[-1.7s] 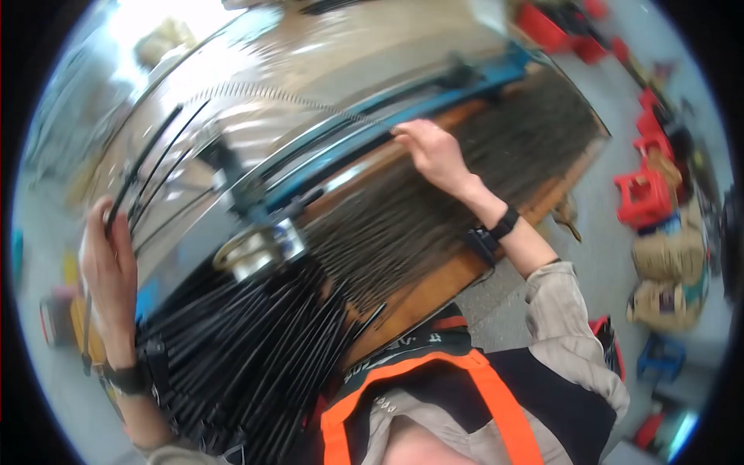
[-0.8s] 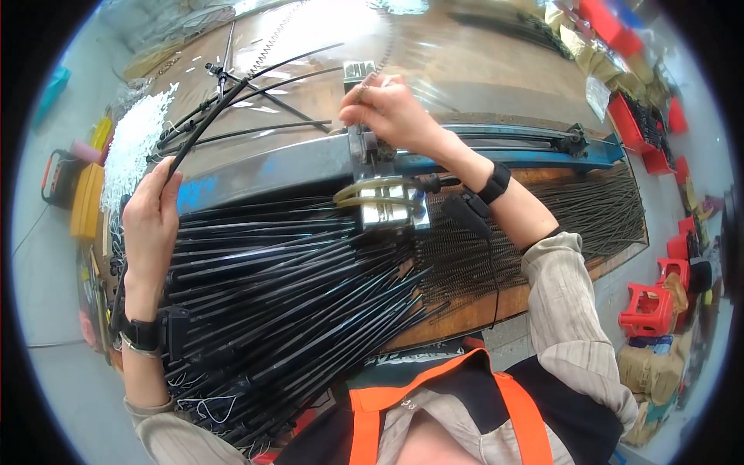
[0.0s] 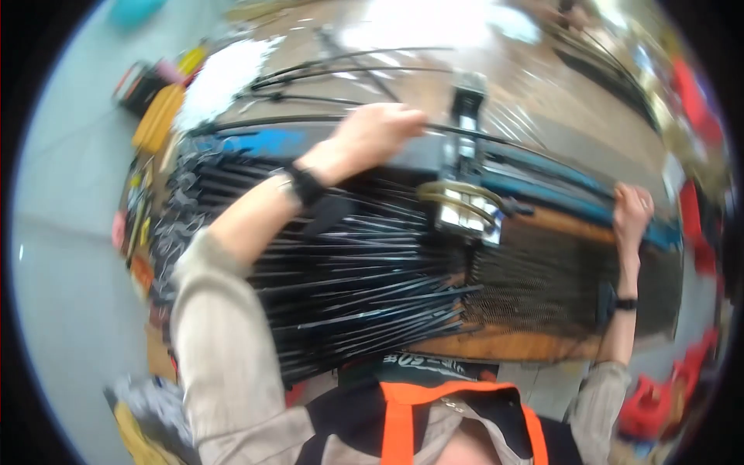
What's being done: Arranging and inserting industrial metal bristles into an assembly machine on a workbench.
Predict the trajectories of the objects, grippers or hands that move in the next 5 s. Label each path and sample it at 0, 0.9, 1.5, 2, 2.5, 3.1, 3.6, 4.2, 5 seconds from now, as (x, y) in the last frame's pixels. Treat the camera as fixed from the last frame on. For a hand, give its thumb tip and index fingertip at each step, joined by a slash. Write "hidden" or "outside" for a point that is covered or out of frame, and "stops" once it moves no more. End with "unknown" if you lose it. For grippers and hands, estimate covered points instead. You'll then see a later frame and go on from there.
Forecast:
black umbrella shaft: (355, 119) (352, 130) (344, 137) (323, 94) (336, 90) stops
black umbrella shaft: hidden hidden hidden hidden (320, 227) (319, 213) (366, 241) (391, 252) (516, 169)
left hand: (417, 131)/(414, 126) (428, 136)/(419, 136) (423, 130)/(414, 128) (369, 102)/(367, 94) (362, 226)/(365, 212) (339, 222)/(361, 206) (383, 250)/(408, 234) (396, 264)/(419, 251) (525, 183)/(550, 179)
right hand: (620, 193)/(619, 189) (576, 212)/(575, 195) (519, 226)/(520, 214) (491, 267)/(507, 248) (489, 256)/(501, 251) (490, 260)/(502, 255) (507, 276)/(507, 274) (494, 284)/(493, 268) (596, 232)/(619, 216)

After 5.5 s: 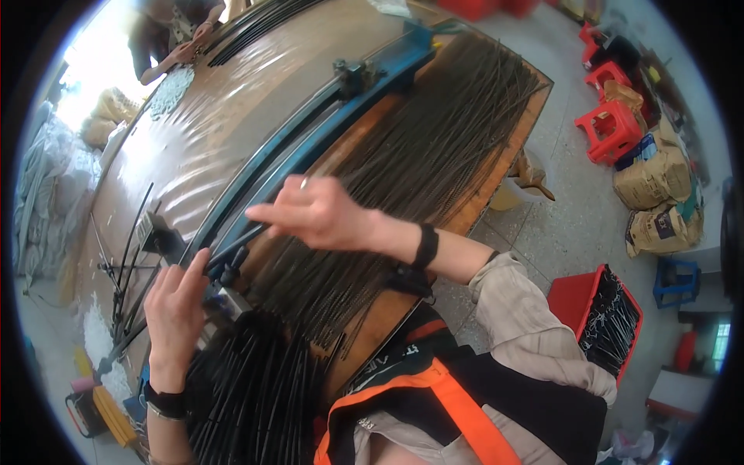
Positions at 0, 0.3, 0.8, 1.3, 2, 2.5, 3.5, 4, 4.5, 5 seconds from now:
black umbrella shaft: (177, 291) (143, 318) (100, 391) (115, 400) (129, 376) (130, 366) (127, 344) (123, 385) stops
black umbrella shaft: hidden hidden hidden hidden hidden hidden hidden hidden (203, 382) (211, 406)
long metal coil spring: (325, 192) (285, 180) (166, 190) (103, 256) (265, 154) hidden hidden hidden hidden hidden
left hand: (189, 284)/(197, 256) (162, 301)/(161, 278) (104, 376)/(95, 366) (126, 383)/(116, 373) (175, 286)/(174, 292) (176, 290)/(175, 296) (150, 293)/(146, 292) (216, 375)/(211, 367) (210, 377)/(209, 353) (223, 403)/(216, 390)
right hand: (280, 216)/(261, 189) (266, 198)/(247, 181) (163, 266)/(160, 260) (177, 246)/(174, 251) (317, 100)/(319, 97) (282, 163)/(261, 159) (302, 290)/(292, 269) (290, 296)/(288, 285) (283, 308)/(278, 300) (282, 329)/(276, 317)

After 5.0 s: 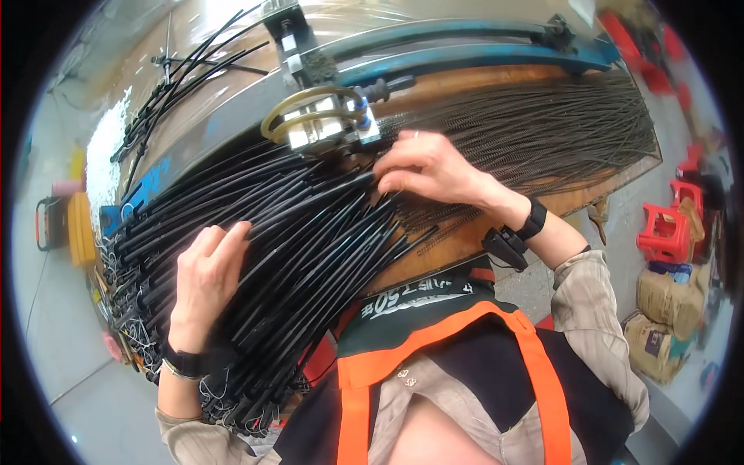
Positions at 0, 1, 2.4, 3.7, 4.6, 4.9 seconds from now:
black umbrella shaft: (227, 242) (334, 37) (109, 91) (181, 133) (197, 127) (209, 121)
long metal coil spring: (448, 163) (529, 84) outside (434, 32) hidden hidden
left hand: (243, 244)/(247, 222) (368, 49)/(401, 33) (108, 113)/(106, 89) (227, 105)/(221, 102) (261, 84)/(254, 95) (260, 84)/(253, 91)
right hand: (381, 189)/(378, 172) (529, 78)/(540, 58) (488, 62)/(487, 48) (519, 26)/(518, 22) (457, 83)/(448, 66) (425, 100)/(418, 77)

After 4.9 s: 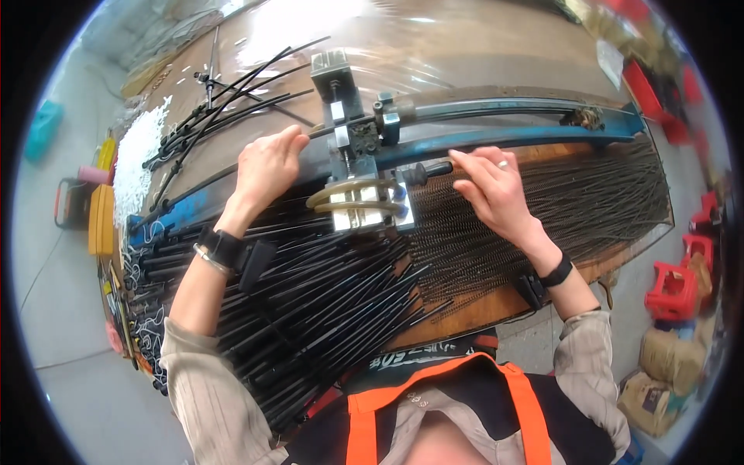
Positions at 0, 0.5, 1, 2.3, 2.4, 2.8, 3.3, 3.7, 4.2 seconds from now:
black umbrella shaft: (250, 163) (252, 136) hidden hidden hidden hidden hidden hidden hidden
black umbrella shaft: hidden hidden hidden (295, 271) (297, 270) (347, 258) (414, 140) (458, 132) (484, 141)
long metal coil spring: hidden hidden hidden (475, 234) (476, 235) (494, 229) (543, 180) (582, 171) (602, 197)
left hand: (303, 136)/(295, 140) (283, 130)/(280, 124) (300, 232)/(291, 227) (353, 266)/(351, 260) (357, 263)/(353, 255) (379, 254)/(384, 245) (423, 146)/(471, 123) (480, 151)/(514, 131) (499, 167)/(530, 150)
right hand: (456, 177)/(453, 154) (440, 205)/(443, 181) (428, 236)/(436, 224) (420, 252)/(418, 242) (418, 247)/(415, 236) (429, 244)/(431, 220) (538, 169)/(544, 143) (601, 166)/(607, 159) (613, 175)/(617, 173)

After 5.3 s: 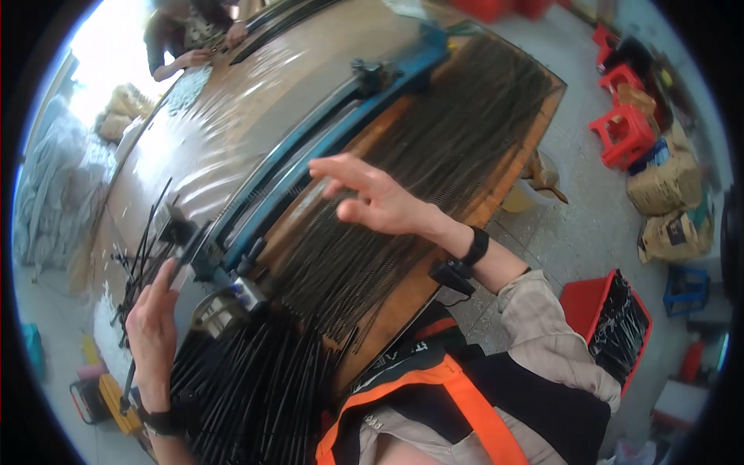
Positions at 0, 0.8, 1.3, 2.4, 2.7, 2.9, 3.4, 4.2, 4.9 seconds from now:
black umbrella shaft: (157, 296) (182, 343) (189, 344) (133, 380) (134, 366) (146, 374) (167, 326) (172, 312) (162, 304)
long metal coil spring: (296, 177) (307, 221) (329, 204) (106, 232) (148, 227) (232, 192) (289, 154) hidden hidden
left hand: (173, 289)/(174, 254) (205, 328)/(201, 296) (214, 336)/(206, 323) (137, 380)/(126, 367) (139, 366)/(129, 354) (156, 348)/(151, 337) (198, 275)/(193, 282) (197, 272)/(197, 276) (182, 278)/(177, 276)
right hand: (331, 205)/(315, 183) (288, 242)/(281, 230) (297, 242)/(287, 229) (185, 271)/(185, 266) (211, 218)/(218, 214) (310, 119)/(307, 120) (342, 101)/(345, 96) (304, 206)/(290, 199) (314, 270)/(310, 255)

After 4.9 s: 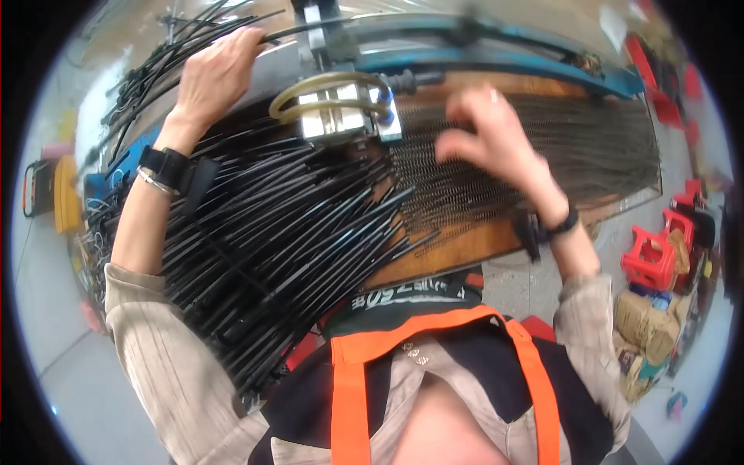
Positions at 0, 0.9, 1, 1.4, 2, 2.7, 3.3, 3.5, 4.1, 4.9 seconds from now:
black umbrella shaft: hidden (226, 242) (218, 240) (254, 222) (371, 29) (407, 35) (295, 42) (300, 66) (58, 149) (80, 170)
long metal coil spring: hidden (479, 154) (493, 149) (500, 169) (553, 125) (555, 122) (544, 107) (548, 101) outside hidden
left hand: (258, 47)/(252, 41) (318, 209)/(298, 207) (330, 209)/(309, 208) (315, 204)/(324, 187) (383, 49)/(431, 31) (424, 45)/(465, 38) (309, 56)/(372, 24) (290, 65)/(340, 30) (69, 122)/(66, 106) (84, 153)/(78, 137)
right hand: (441, 143)/(451, 127) (418, 168)/(420, 164) (422, 161)/(421, 159) (423, 167)/(419, 150) (524, 109)/(536, 77) (535, 104)/(549, 80) (519, 99)/(535, 74) (486, 87)/(495, 61) (396, 24)/(381, 4) (280, 41)/(284, 34)

